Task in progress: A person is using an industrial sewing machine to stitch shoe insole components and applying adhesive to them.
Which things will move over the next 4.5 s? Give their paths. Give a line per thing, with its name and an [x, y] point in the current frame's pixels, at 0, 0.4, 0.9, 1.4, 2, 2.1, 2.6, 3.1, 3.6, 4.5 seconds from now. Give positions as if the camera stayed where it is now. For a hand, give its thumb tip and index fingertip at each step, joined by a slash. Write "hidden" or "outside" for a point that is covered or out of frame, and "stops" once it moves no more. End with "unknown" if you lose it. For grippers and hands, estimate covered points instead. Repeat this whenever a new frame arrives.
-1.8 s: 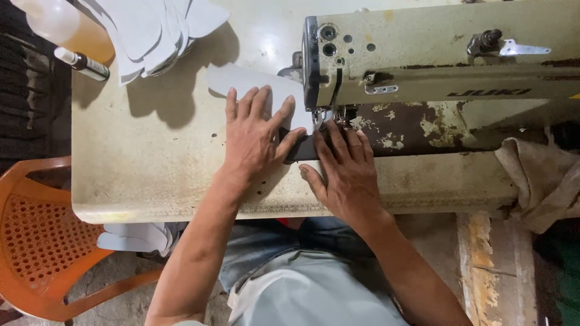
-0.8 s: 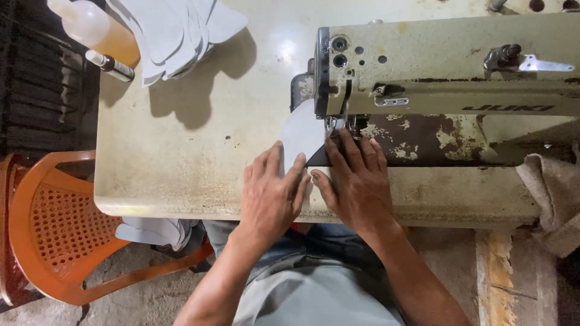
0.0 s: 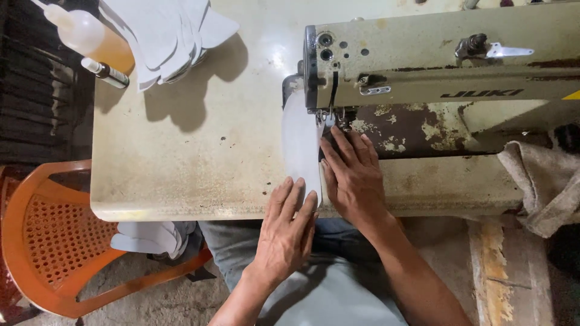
white fabric insole: [300, 145] [300, 140] [301, 133] [300, 123] [299, 113] [299, 110] [298, 99] [297, 93] [297, 85] [288, 74]
left hand: [313, 215]/[314, 195] [316, 204]/[308, 184] [323, 195]/[318, 182] [316, 186]/[309, 165] [313, 176]/[308, 156] [312, 174]/[308, 154] [305, 163]/[303, 146] [301, 154]/[300, 137] [299, 132]/[302, 112] [307, 130]/[304, 101]
right hand: [324, 163]/[322, 141] [326, 161]/[318, 144] [332, 164]/[321, 143] [331, 161]/[323, 144] [336, 162]/[325, 141] [336, 160]/[325, 140] [331, 159]/[323, 144] [331, 159]/[322, 144] [314, 158]/[323, 137] [313, 158]/[323, 133]

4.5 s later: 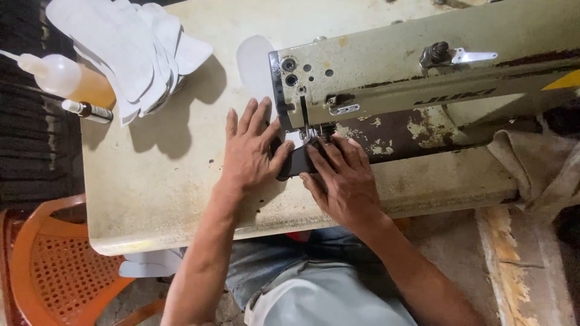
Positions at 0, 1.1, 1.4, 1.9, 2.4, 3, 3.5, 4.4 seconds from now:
white fabric insole: [265, 92] [255, 159] [260, 159] [297, 171] [297, 168] [294, 158] [293, 151] [287, 138]
left hand: [293, 144]/[287, 115] [300, 180]/[289, 158] [282, 177]/[280, 154] [322, 225]/[311, 199] [310, 233]/[298, 202] [303, 219]/[297, 197] [298, 213]/[294, 194] [295, 197]/[289, 179]
right hand: [301, 174]/[307, 148] [306, 174]/[312, 152] [305, 175]/[311, 153] [312, 175]/[316, 151] [315, 174]/[317, 151] [317, 172]/[317, 151] [317, 172]/[318, 150] [308, 177]/[314, 153]

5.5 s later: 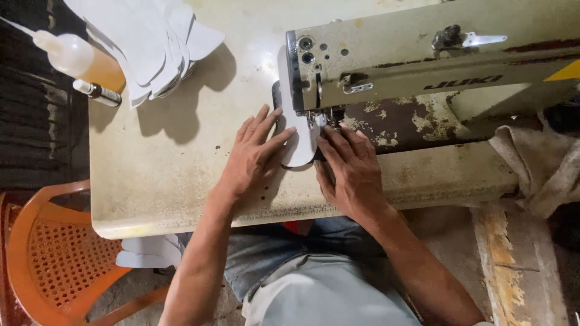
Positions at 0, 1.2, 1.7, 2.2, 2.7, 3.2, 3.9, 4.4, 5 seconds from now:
white fabric insole: [292, 110] [285, 93] [283, 88] [275, 85] [265, 96] [262, 122] [263, 139] [289, 154] [305, 151]
left hand: [283, 150]/[295, 129] [298, 151]/[296, 114] [300, 147]/[302, 107] [294, 117]/[295, 95] [303, 137]/[295, 101] [291, 159]/[276, 120] [265, 164]/[248, 141] [298, 203]/[281, 181] [327, 210]/[327, 197]
right hand: [317, 162]/[318, 140] [302, 162]/[312, 133] [299, 165]/[312, 134] [300, 163]/[312, 132] [300, 163]/[312, 132] [305, 161]/[318, 131] [305, 161]/[319, 132] [317, 152]/[325, 125] [326, 149]/[325, 125]

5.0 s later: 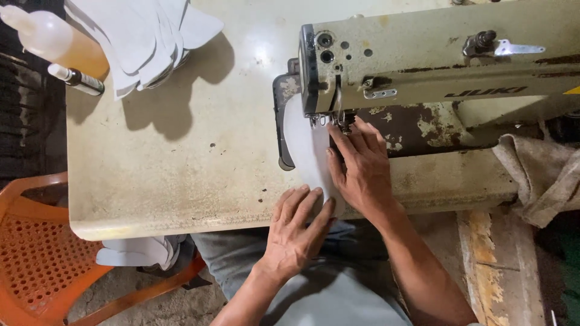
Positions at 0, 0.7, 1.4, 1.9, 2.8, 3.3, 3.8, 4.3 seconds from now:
white fabric insole: [308, 152] [309, 140] [299, 121] [295, 101] [297, 56] stops
white fabric insole: hidden hidden hidden [108, 270] [135, 246] [135, 244] [89, 260] [313, 217]
left hand: [331, 216]/[330, 202] [321, 201]/[320, 192] [307, 188]/[298, 172] [199, 267]/[198, 256] [170, 241]/[148, 244] [166, 241]/[144, 256] [142, 276]/[139, 281] [292, 248]/[305, 243]
right hand: [329, 150]/[330, 125] [332, 151]/[332, 127] [324, 167]/[323, 135] [318, 159]/[321, 132] [315, 162]/[321, 138] [319, 161]/[328, 134] [318, 165]/[323, 141] [316, 174]/[308, 159]

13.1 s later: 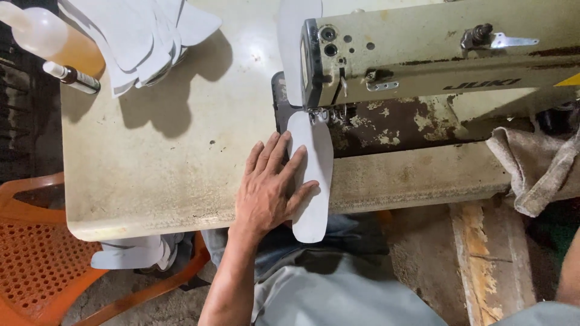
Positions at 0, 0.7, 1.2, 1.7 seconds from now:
white fabric insole: [312, 177] [309, 161] [309, 140] [309, 122]
left hand: [321, 185]/[304, 149] [318, 182]/[304, 148] [315, 181]/[304, 147] [287, 89]/[298, 65]

